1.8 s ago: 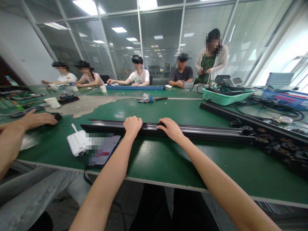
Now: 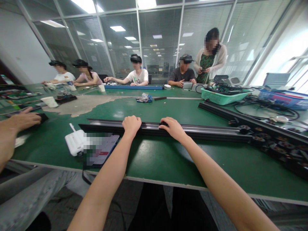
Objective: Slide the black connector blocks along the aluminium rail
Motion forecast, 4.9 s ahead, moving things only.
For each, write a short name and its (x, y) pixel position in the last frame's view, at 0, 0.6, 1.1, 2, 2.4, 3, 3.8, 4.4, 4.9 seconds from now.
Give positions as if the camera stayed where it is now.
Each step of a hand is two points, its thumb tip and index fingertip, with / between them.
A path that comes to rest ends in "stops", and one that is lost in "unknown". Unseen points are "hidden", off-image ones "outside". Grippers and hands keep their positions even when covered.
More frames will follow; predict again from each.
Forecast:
right hand: (160, 126)/(160, 125) (161, 126)/(161, 125) (161, 127)/(165, 124) (162, 125)/(165, 126) stops

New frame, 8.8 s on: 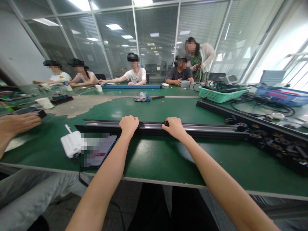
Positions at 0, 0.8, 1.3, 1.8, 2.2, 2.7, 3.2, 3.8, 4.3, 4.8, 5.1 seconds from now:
small black connector block: (167, 123) (168, 123) (168, 123) (169, 123) (169, 123) (170, 123) (171, 123) (172, 123) stops
right hand: (163, 124)/(166, 125) (164, 125)/(167, 125) (165, 124)/(168, 125) (165, 124)/(168, 125) (166, 125)/(169, 124) (166, 125)/(170, 124) (166, 125)/(170, 125) (167, 125)/(170, 125) (168, 125)/(170, 125) stops

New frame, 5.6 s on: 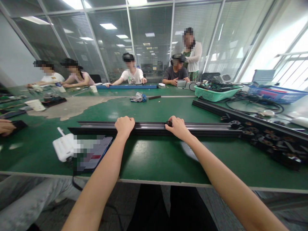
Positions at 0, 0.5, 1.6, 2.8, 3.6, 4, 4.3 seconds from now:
right hand: (166, 125)/(169, 123) (166, 124)/(169, 123) (167, 124)/(171, 123) (170, 124)/(173, 123) (171, 124)/(174, 123) stops

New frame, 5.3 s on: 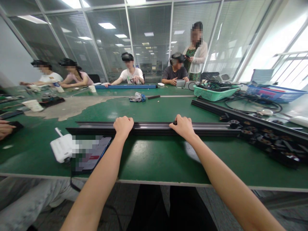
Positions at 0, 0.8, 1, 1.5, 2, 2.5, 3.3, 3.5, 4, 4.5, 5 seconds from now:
small black connector block: hidden (176, 122) (176, 123) (177, 123) (177, 123) (178, 123) (181, 122) (181, 123) (182, 122) stops

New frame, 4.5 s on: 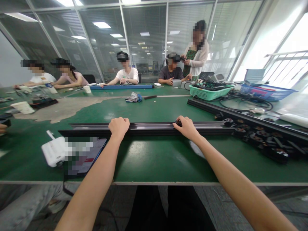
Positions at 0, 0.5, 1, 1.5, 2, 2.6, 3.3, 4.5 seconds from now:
small black connector block: (179, 123) (179, 123) (180, 123) (181, 122) (182, 122) (183, 122) (184, 122) (186, 122)
right hand: (174, 124)/(176, 122) (175, 123)/(177, 123) (176, 123)/(177, 123) (176, 123)/(178, 124) (177, 123)/(179, 124) (178, 123)/(181, 124) (180, 123)/(182, 124) (182, 123)/(184, 123)

